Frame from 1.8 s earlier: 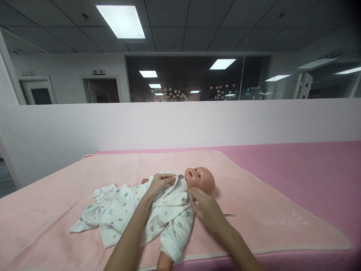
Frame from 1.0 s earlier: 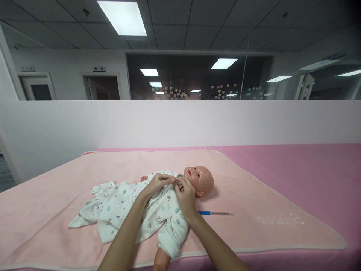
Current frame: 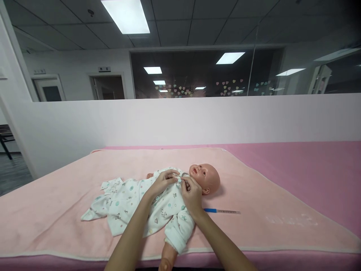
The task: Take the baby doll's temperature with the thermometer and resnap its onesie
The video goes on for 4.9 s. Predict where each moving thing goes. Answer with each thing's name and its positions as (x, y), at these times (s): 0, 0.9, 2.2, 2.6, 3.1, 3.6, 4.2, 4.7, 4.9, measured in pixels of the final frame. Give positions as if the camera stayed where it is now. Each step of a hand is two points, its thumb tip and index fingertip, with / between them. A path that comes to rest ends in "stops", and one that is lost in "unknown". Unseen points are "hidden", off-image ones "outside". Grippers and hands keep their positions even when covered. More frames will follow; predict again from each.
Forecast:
left hand: (179, 179)/(181, 175) (168, 187)/(169, 184) (168, 190)/(170, 189) (165, 191)/(169, 190) (156, 189)/(156, 201) (158, 198)/(157, 195) (159, 201)/(159, 198) (157, 203)/(160, 194) (158, 203)/(161, 195)
right hand: (184, 181)/(180, 179) (176, 186)/(168, 180) (174, 186)/(170, 187) (174, 186)/(171, 187) (174, 186)/(171, 187) (167, 195)/(162, 190) (165, 195)/(164, 195) stops

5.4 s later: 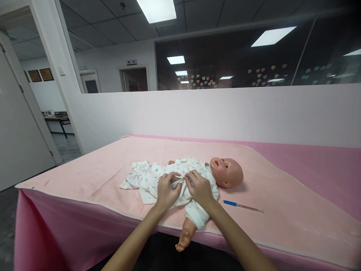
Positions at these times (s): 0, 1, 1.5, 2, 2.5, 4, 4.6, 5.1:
pen-like thermometer with blue cap: (243, 206) (243, 206) (243, 206) (241, 203) (254, 189) (213, 160) (227, 177) (250, 203)
right hand: (186, 178)/(185, 178) (189, 174)/(189, 175) (189, 175)/(189, 176) (239, 196)/(234, 190) (273, 190)/(272, 205) (218, 148)/(230, 161) (235, 164)/(247, 178) (260, 196)/(265, 201)

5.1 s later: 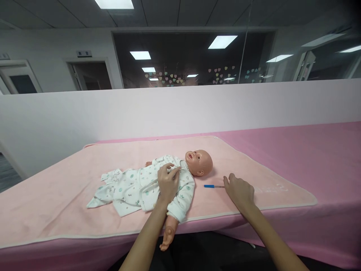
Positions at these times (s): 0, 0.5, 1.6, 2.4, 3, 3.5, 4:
left hand: (178, 171)/(181, 169) (175, 170)/(177, 167) (177, 172)/(180, 170) (177, 172)/(178, 170) (173, 173)/(175, 171) (169, 176)/(170, 172) (168, 176)/(170, 175)
right hand: (226, 178)/(230, 182) (179, 171)/(174, 169) (179, 169)/(180, 172) (180, 169)/(178, 170) (181, 167)/(178, 168) (186, 165)/(181, 163) (175, 177)/(170, 171)

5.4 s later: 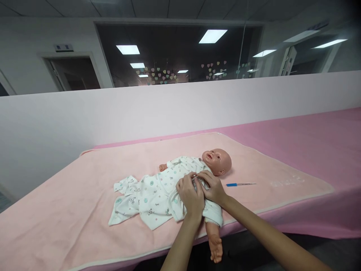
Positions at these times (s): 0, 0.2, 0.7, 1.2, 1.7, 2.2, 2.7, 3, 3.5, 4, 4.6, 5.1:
left hand: (196, 179)/(196, 175) (196, 179)/(196, 176) (195, 180)/(196, 175) (195, 180)/(196, 175) (195, 178)/(194, 173) (186, 178)/(187, 175) (183, 186)/(183, 182) (183, 187)/(184, 183) (184, 188)/(185, 184) (184, 187)/(185, 181) stops

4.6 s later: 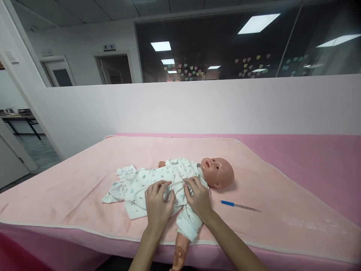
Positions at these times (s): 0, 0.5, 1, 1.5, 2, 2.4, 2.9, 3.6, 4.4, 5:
pen-like thermometer with blue cap: (241, 206) (241, 206) (241, 206) (241, 206) (240, 204) (239, 206) (208, 171) hidden hidden hidden
left hand: (171, 191)/(172, 184) (170, 190)/(172, 184) (171, 191)/(172, 186) (165, 191)/(167, 189) (180, 181)/(182, 178) (184, 181)/(182, 182) (173, 157)/(174, 162) (180, 168)/(182, 161) (175, 158)/(174, 163) (172, 160)/(170, 165)
right hand: (187, 185)/(183, 181) (188, 184)/(183, 182) (188, 184)/(184, 182) (183, 190)/(176, 185) (249, 205)/(243, 199) (258, 212)/(252, 211) (221, 174)/(217, 170) (191, 158)/(189, 158) (221, 155)/(217, 156) (226, 162)/(216, 162)

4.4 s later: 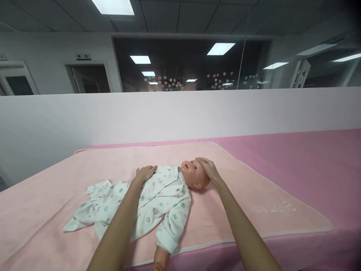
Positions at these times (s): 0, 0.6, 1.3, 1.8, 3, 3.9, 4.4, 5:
left hand: (157, 167)/(156, 172) (153, 170)/(151, 175) (140, 171)/(144, 167) (137, 170)/(140, 166) (137, 177)/(138, 166) (138, 177)/(138, 166) (139, 177)/(139, 166) (144, 177)/(146, 171)
right hand: (198, 159)/(196, 160) (204, 165)/(196, 166) (209, 162)/(203, 163) (206, 163)/(201, 163) stops

